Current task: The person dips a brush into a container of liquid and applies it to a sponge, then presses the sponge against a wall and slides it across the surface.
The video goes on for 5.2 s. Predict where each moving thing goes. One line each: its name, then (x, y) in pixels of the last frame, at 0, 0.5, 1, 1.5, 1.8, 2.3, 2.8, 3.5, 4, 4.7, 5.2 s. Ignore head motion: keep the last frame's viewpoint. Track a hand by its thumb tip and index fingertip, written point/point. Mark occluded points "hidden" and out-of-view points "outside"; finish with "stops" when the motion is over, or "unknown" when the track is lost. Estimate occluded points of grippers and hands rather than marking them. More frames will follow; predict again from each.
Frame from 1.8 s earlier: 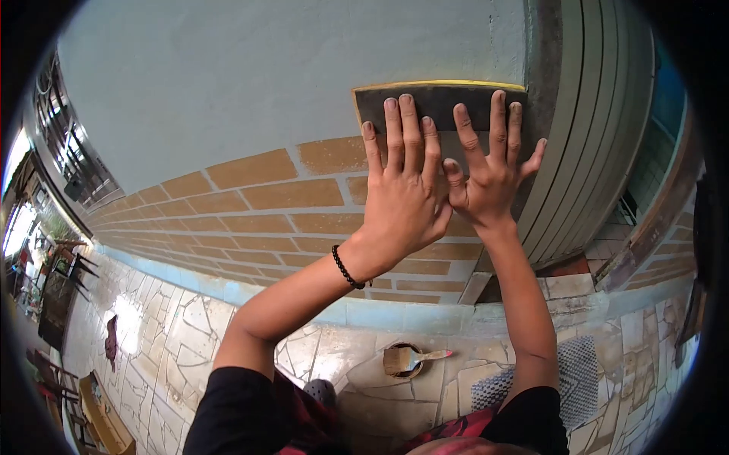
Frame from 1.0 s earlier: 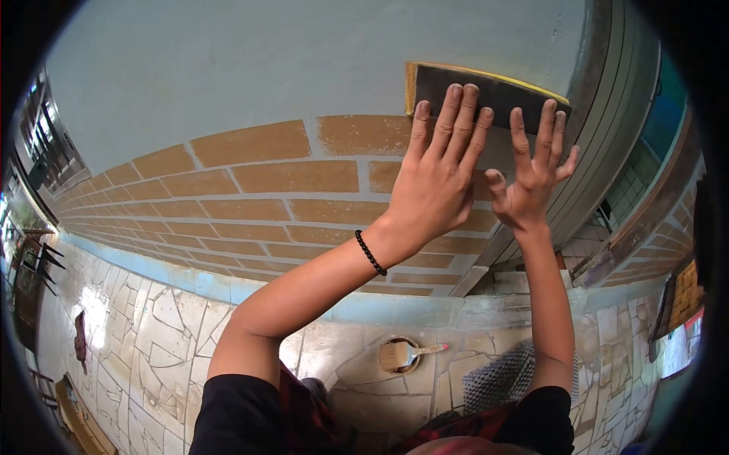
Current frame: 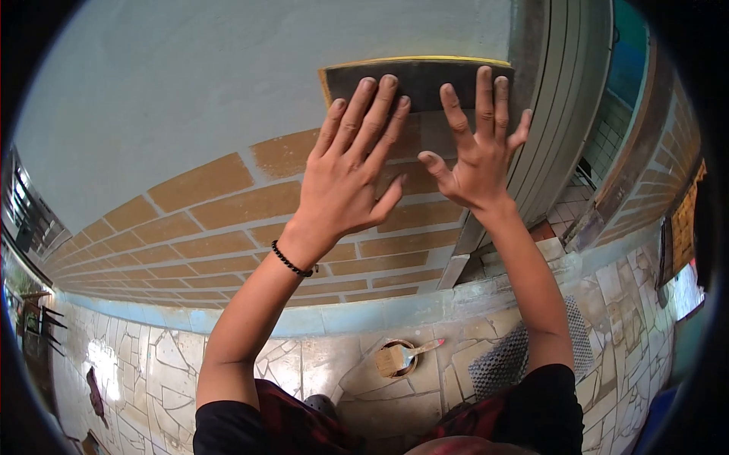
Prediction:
left hand: (401, 176)/(407, 99) (405, 174)/(412, 94) (410, 167)/(418, 91) (406, 165)/(422, 89) (396, 169)/(419, 93) (396, 171)/(409, 96) (395, 175)/(387, 97) (406, 172)/(415, 98) (411, 167)/(418, 97) stops

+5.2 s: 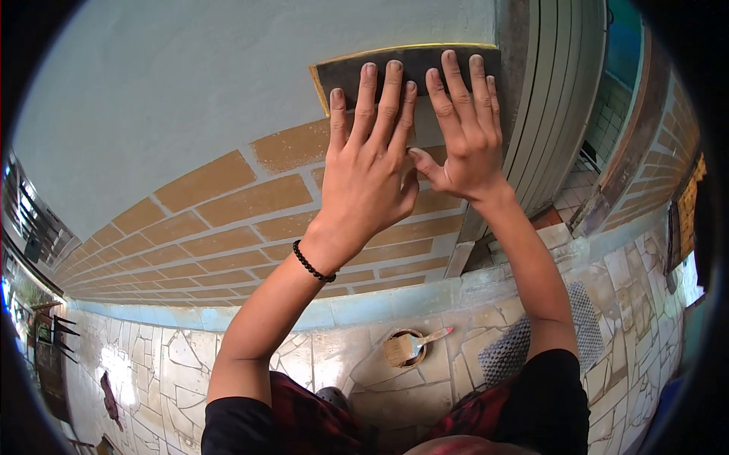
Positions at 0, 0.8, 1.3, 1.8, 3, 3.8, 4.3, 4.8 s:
black-backed yellow sponge: (407, 73) (405, 74) (407, 77) (406, 74) (438, 68) (417, 72) (407, 74) (409, 74)
left hand: (409, 167)/(410, 88) (405, 175)/(415, 93) (407, 180)/(417, 98) (406, 170)/(420, 91) (410, 175)/(433, 92) (425, 199)/(419, 105) (418, 191)/(394, 114) (439, 194)/(389, 100)
right hand: (405, 148)/(428, 71) (431, 136)/(429, 77) (438, 130)/(433, 85) (433, 129)/(434, 78) (433, 133)/(444, 90) (418, 136)/(431, 81) (415, 130)/(423, 79) (439, 121)/(442, 87)

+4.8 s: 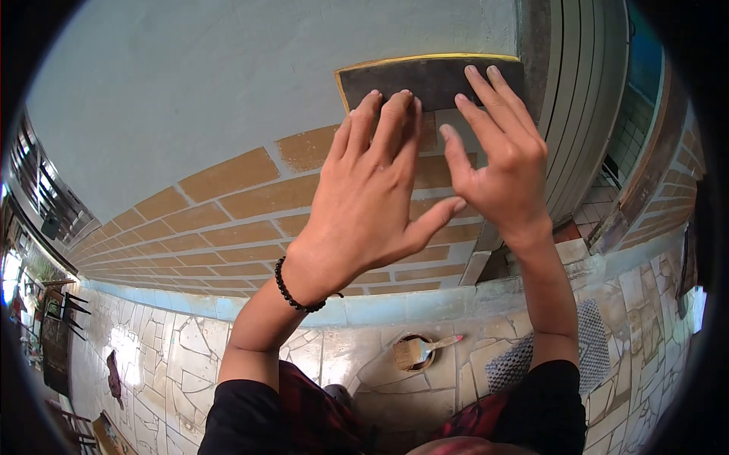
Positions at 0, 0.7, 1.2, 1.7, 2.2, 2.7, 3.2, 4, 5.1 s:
left hand: (454, 201)/(411, 108) (456, 190)/(413, 110) (459, 192)/(418, 111) (457, 199)/(431, 110) (458, 196)/(432, 112) (463, 201)/(418, 113) (458, 201)/(418, 112) (463, 218)/(420, 108) (441, 205)/(423, 108)
right hand: (458, 130)/(462, 97) (452, 119)/(462, 90) (452, 127)/(461, 91) (456, 131)/(463, 92) (455, 133)/(460, 93) (454, 144)/(460, 111) (451, 150)/(457, 114) (449, 168)/(456, 109) (449, 164)/(451, 94)

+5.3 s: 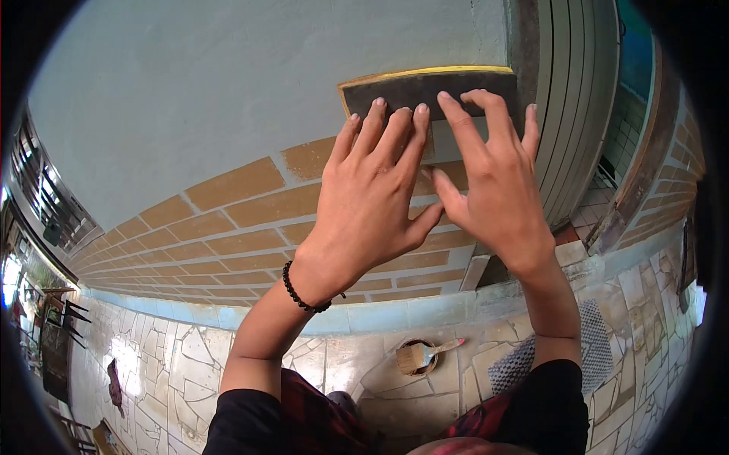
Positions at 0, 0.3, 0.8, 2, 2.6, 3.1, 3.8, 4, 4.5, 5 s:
left hand: (432, 197)/(425, 110) (423, 185)/(422, 106) (433, 184)/(420, 105) (431, 189)/(430, 104) (428, 184)/(413, 119) (427, 181)/(431, 108) (423, 172)/(417, 105) (429, 174)/(420, 106) (442, 198)/(423, 114) (444, 192)/(424, 113)
right hand: (440, 171)/(443, 105) (428, 164)/(444, 114) (435, 167)/(444, 115) (443, 166)/(449, 109) (442, 162)/(448, 116) (448, 156)/(429, 99) (443, 154)/(448, 103) (448, 155)/(449, 102) (469, 169)/(479, 123) (456, 166)/(468, 118)

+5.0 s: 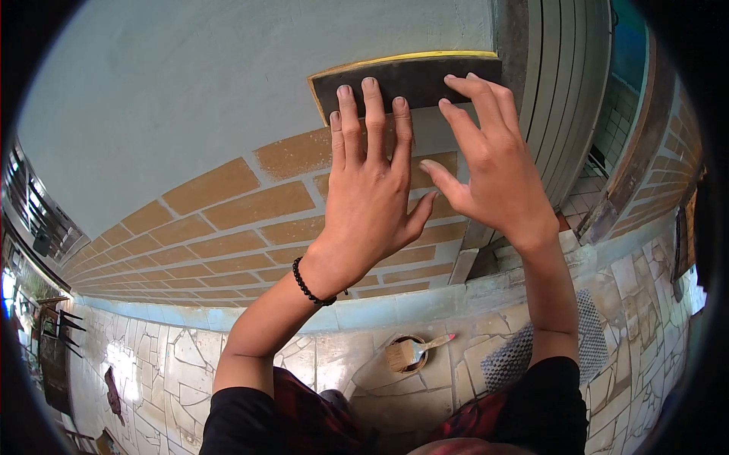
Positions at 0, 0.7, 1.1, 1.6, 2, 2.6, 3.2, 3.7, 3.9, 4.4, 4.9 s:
left hand: (426, 188)/(401, 103) (422, 183)/(406, 104) (421, 195)/(409, 108) (421, 186)/(409, 108) (423, 195)/(414, 107) (410, 184)/(410, 107) (380, 153)/(405, 115) (363, 128)/(382, 102) (355, 128)/(377, 102) (355, 138)/(352, 99) (355, 136)/(368, 88)
right hand: (438, 160)/(450, 108) (434, 145)/(442, 95) (440, 152)/(455, 95) (433, 129)/(445, 85) (488, 113)/(467, 82) (491, 106)/(468, 77) (473, 113)/(463, 93) (479, 115)/(466, 96) (478, 116)/(468, 95) (472, 120)/(467, 97) (468, 122)/(462, 101)

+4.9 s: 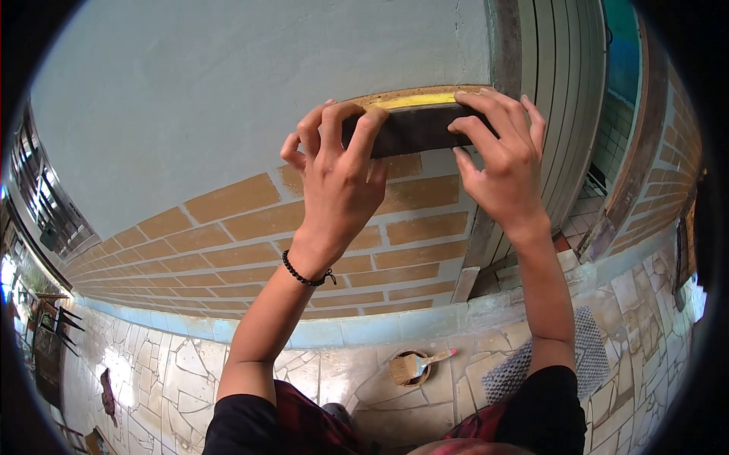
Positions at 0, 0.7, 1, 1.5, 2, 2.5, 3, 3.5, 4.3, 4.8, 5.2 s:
black-backed yellow sponge: (410, 123) (415, 153) (405, 132) (182, 93) (201, 66) (218, 122) (272, 133) (289, 134) (268, 152) stops
left hand: (371, 159)/(384, 119) (376, 188)/(400, 136) (369, 173)/(382, 113) (173, 107)/(169, 93) (210, 117)/(154, 83) (208, 159)/(182, 113) (258, 171)/(241, 117) (269, 171)/(261, 115) (249, 185)/(244, 138) (249, 184)/(247, 137) (254, 181)/(249, 134)
right hand: (466, 148)/(461, 130) (463, 183)/(467, 181) (443, 173)/(464, 169) (533, 132)/(536, 140) (472, 148)/(481, 156) (438, 153)/(449, 160) (469, 123)/(477, 137) (500, 110)/(502, 122) (425, 140)/(436, 151) (418, 146)/(430, 155) (419, 146)/(431, 156)

